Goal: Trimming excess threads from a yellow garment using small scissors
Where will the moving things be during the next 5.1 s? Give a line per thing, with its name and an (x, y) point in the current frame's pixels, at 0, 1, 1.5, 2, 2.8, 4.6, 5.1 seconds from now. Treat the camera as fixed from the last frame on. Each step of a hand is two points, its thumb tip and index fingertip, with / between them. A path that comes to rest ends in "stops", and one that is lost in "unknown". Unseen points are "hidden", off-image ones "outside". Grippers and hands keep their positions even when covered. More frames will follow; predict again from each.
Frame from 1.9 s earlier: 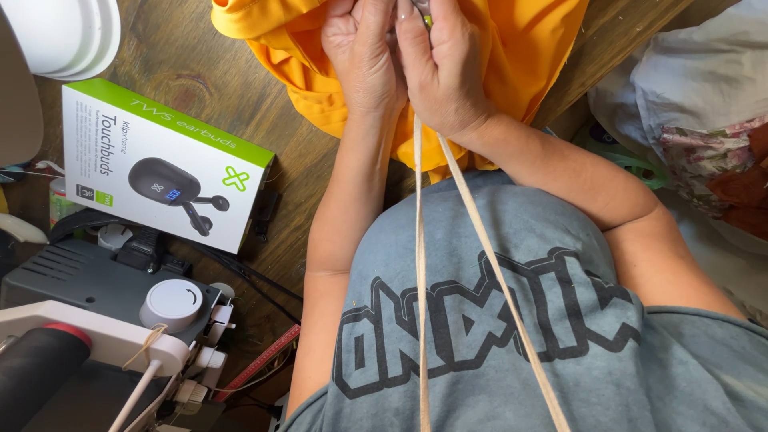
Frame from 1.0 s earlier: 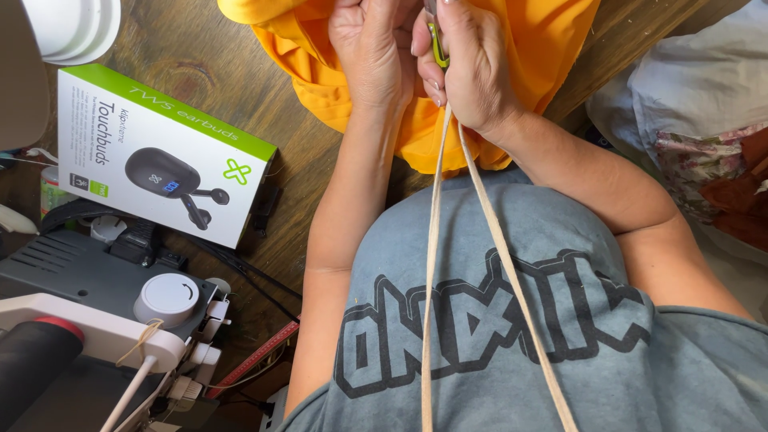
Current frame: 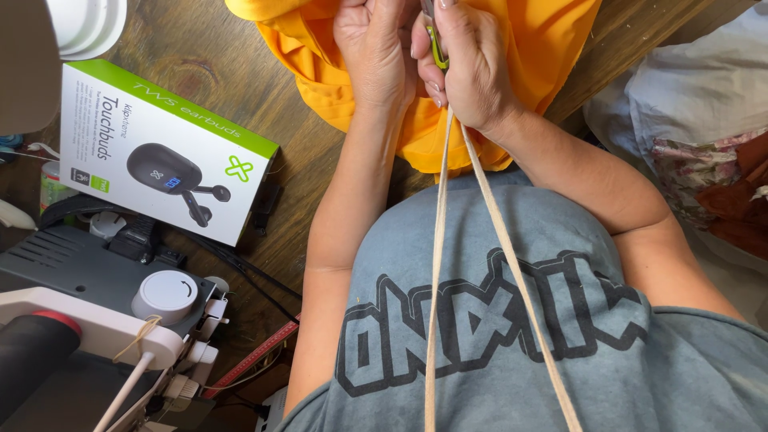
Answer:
small green-handled thread scissors: (436, 38) (440, 30) (431, 32) (454, 24) (430, 33) (525, 181) (525, 181)
left hand: outside/(384, 21) outside/(383, 30) outside/(381, 31) outside/(376, 33) outside/(382, 37) outside outside
right hand: outside/(421, 54) outside/(427, 40) outside/(420, 41) outside/(435, 22) outside/(420, 40) unknown

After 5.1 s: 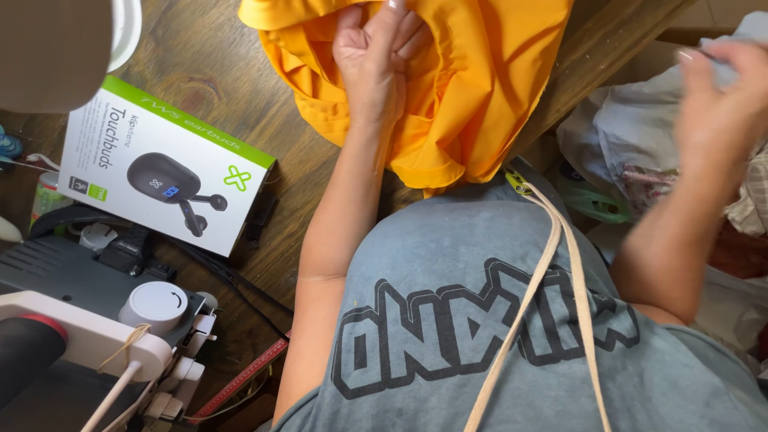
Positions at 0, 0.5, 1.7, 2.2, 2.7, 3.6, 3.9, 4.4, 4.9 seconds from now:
yellow garment: (420, 78) (426, 80) (420, 78) (422, 77) (436, 79) (424, 69) (419, 74) stops
small green-handled thread scissors: (514, 179) (514, 179) (514, 179) (514, 179) (497, 141) (448, 31) (440, 32) stops
left hand: (398, 2)/(378, 14) (429, 9)/(423, 16) outside/(398, 3) outside/(381, 1) outside outside outside outside/(396, 4) outside/(397, 10)
right hand: (685, 53)/(700, 48) (458, 20)/(458, 16) (449, 18)/outside (476, 62)/(516, 23) (526, 188)/(539, 197) (435, 35)/(440, 42) (427, 38)/(432, 45) (426, 41)/(430, 34) (425, 41)/(430, 40)

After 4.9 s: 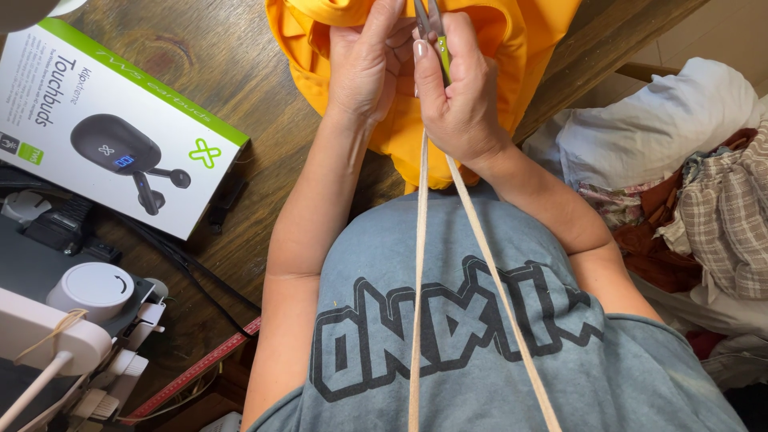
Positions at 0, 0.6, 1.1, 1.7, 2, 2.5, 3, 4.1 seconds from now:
yellow garment: (408, 78) (410, 77) (405, 77) (404, 78) (405, 79) (420, 49) (421, 45) (417, 68)
small green-handled thread scissors: (437, 38) (458, 31) (433, 39) (433, 42) (436, 42) (430, 36) (435, 51) (471, 22)
left hand: outside/(395, 9) outside outside/(387, 16) (399, 4)/(381, 24) (406, 3)/(383, 32) outside outside/(388, 2) (408, 6)/(404, 2)
right hand: (423, 44)/(426, 43) (439, 34)/(442, 44) (418, 44)/(427, 50) (419, 45)/(427, 49) (421, 44)/(430, 50) (417, 51)/(415, 42) (456, 19)/(425, 77) (444, 3)/outside

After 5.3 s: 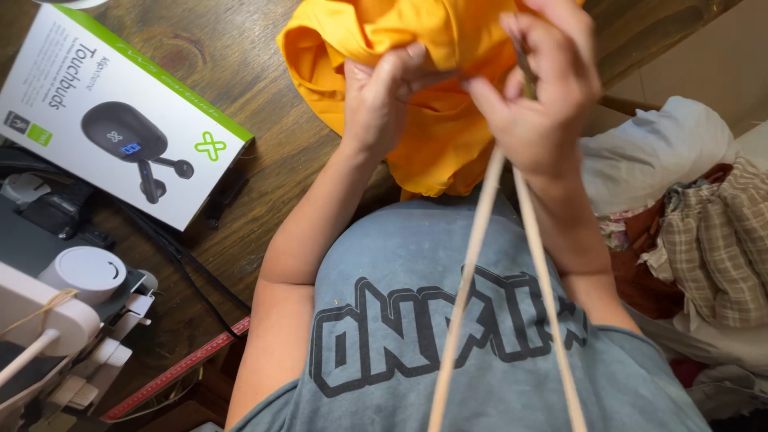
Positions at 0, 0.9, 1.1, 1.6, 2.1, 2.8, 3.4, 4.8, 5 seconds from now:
yellow garment: (426, 82) (411, 66) (408, 74) (411, 81) (406, 82) stops
small green-handled thread scissors: (524, 66) (501, 39) (506, 52) (472, 22) (425, 71) (422, 66) (421, 75) stops
left hand: (415, 50)/(416, 28) (286, 13)/(306, 7) (372, 20)/(375, 24) (386, 23)/(397, 41) (393, 28)/(385, 72) (397, 28)/(383, 70) (404, 30)/(392, 76) (409, 37)/(399, 61) (411, 39)/(403, 64)
right hand: (484, 63)/(515, 35) (483, 62)/(494, 58) (487, 64)/(496, 61) (460, 16)/(443, 24) (412, 74)/(412, 85) (408, 66)/(412, 87) (442, 51)/(403, 106) (443, 53)/(408, 101) (444, 51)/(408, 100)

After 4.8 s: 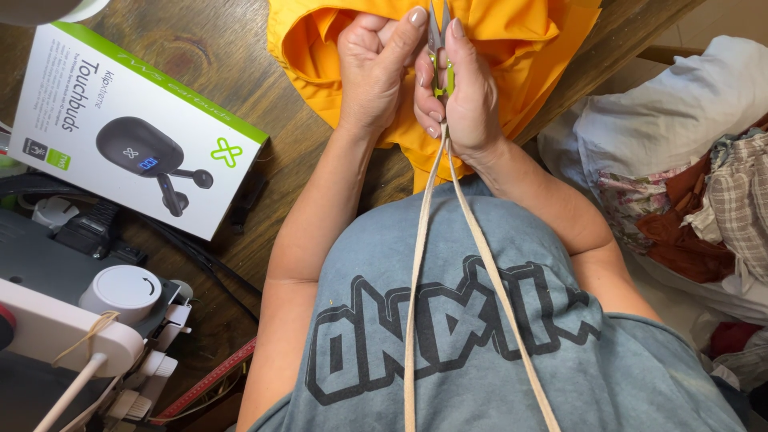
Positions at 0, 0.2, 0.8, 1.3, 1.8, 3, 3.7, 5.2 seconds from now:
yellow garment: (418, 70) (418, 68) (419, 70) (419, 66) (417, 66) (418, 64) (419, 65) (441, 41)
small green-handled thread scissors: (440, 54) (440, 52) (458, 52) (445, 54) (443, 52) (443, 52) (446, 51) (642, 88)
left hand: (419, 11)/(410, 40) (421, 14)/(414, 43) (425, 15)/(422, 45) (411, 10)/(409, 26) (412, 9)/(408, 27) (417, 8)/(408, 31) (430, 13)/(425, 23) (426, 30)/(381, 78)
right hand: (459, 25)/(423, 84) (460, 24)/(422, 83) (480, 32)/(434, 80) (465, 28)/(426, 86) (463, 25)/(424, 84) (465, 29)/(423, 81) (478, 26)/(430, 75) (591, 82)/(582, 90)

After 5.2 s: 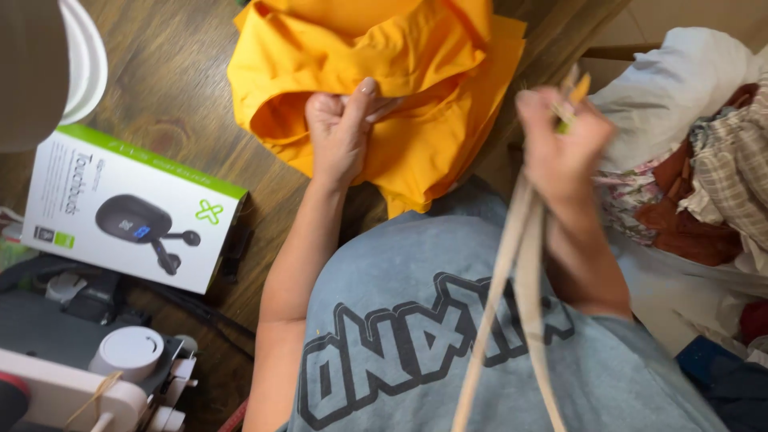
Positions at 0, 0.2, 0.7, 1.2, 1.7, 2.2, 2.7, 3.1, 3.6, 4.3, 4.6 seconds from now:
yellow garment: (384, 90) (383, 87) (387, 96) (385, 109) (374, 113) (367, 112) (349, 115) (351, 114) (358, 112) stops
small green-handled thread scissors: (569, 102) (617, 194) (480, 88) (525, 73) (402, 76) (396, 32) (359, 90) (362, 88) stops
left hand: (369, 84)/(338, 129) (391, 91)/(396, 96) (406, 105)/(416, 104) (365, 72)/(388, 50) (341, 73)/(372, 58) (336, 68)/(342, 52) (325, 74)/(325, 125) (333, 78)/(354, 128) (339, 78)/(353, 123) (335, 78)/(366, 102) (337, 78)/(364, 106)
right hand: (524, 103)/(519, 110) (591, 182)/(583, 203) (434, 85)/(462, 50) (512, 68)/(484, 52) (377, 73)/(393, 82) (358, 20)/(385, 54) (344, 89)/(369, 112) stops

